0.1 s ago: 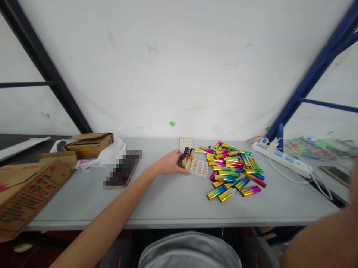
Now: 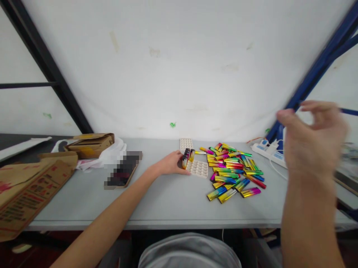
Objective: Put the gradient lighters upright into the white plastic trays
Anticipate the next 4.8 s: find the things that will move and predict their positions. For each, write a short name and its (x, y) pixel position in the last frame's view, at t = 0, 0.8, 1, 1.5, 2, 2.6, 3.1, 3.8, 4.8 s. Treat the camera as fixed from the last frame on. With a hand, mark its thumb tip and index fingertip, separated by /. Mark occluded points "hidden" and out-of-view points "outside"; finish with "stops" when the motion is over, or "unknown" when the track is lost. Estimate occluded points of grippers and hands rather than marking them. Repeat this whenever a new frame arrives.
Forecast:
silver-gold gradient lighter: (211, 152) (208, 152) (206, 151) (208, 146) (206, 149) (204, 149) (200, 148) (192, 156) (191, 155)
right hand: (278, 115)/(288, 104) (200, 152)/(199, 150) (202, 153)/(202, 152) (210, 137)/(208, 142) (202, 142)/(205, 151) (199, 146)/(204, 156) (196, 147)/(199, 153) (191, 156)/(194, 157) unknown

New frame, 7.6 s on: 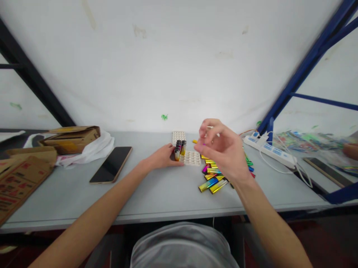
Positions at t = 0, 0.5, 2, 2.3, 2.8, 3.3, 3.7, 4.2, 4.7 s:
magenta-gold gradient lighter: (203, 144) (203, 144) (201, 140) (199, 141) (199, 142) (189, 149) (184, 150) stops
right hand: (200, 150)/(207, 146) (201, 138)/(201, 136) (194, 137)/(199, 146) (192, 139)/(198, 146) (191, 139)/(197, 147) (185, 146)/(192, 152) (183, 152)/(186, 150) (202, 140)/(203, 141) (203, 144)/(204, 146)

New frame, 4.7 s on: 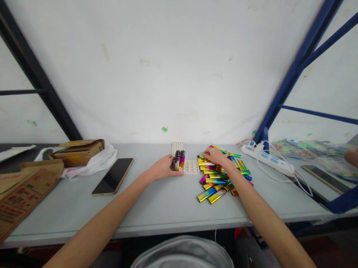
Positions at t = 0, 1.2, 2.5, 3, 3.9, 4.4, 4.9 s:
green-gold gradient lighter: (205, 156) (201, 144) (196, 153) (187, 162) (184, 161) stops
right hand: (202, 154)/(204, 157) (197, 145)/(195, 146) (190, 152)/(195, 159) (185, 157)/(187, 160) (183, 164)/(186, 162) (205, 150)/(206, 146) (214, 153)/(211, 153)

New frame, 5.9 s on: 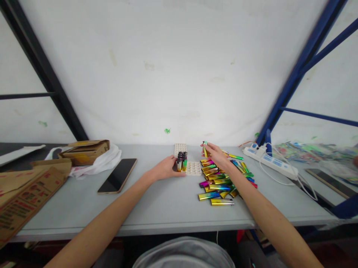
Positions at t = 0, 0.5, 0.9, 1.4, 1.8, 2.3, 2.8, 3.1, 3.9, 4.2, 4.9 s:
green-gold gradient lighter: (204, 149) (201, 149) (202, 154) (201, 155) (200, 155) (195, 155) (187, 163) stops

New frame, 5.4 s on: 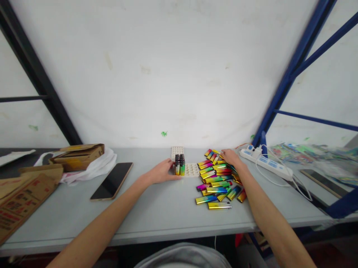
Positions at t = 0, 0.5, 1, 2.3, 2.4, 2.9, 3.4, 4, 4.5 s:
silver-gold gradient lighter: (218, 153) (216, 149) (207, 149) (198, 157) (197, 156) (192, 160) (187, 162) stops
right hand: (221, 153)/(221, 152) (220, 150)/(219, 149) (209, 142)/(206, 147) (193, 157)/(199, 163) (193, 157)/(199, 163) (187, 160)/(190, 165) (187, 162)/(189, 165) (188, 165)/(190, 166) (222, 142)/(222, 153)

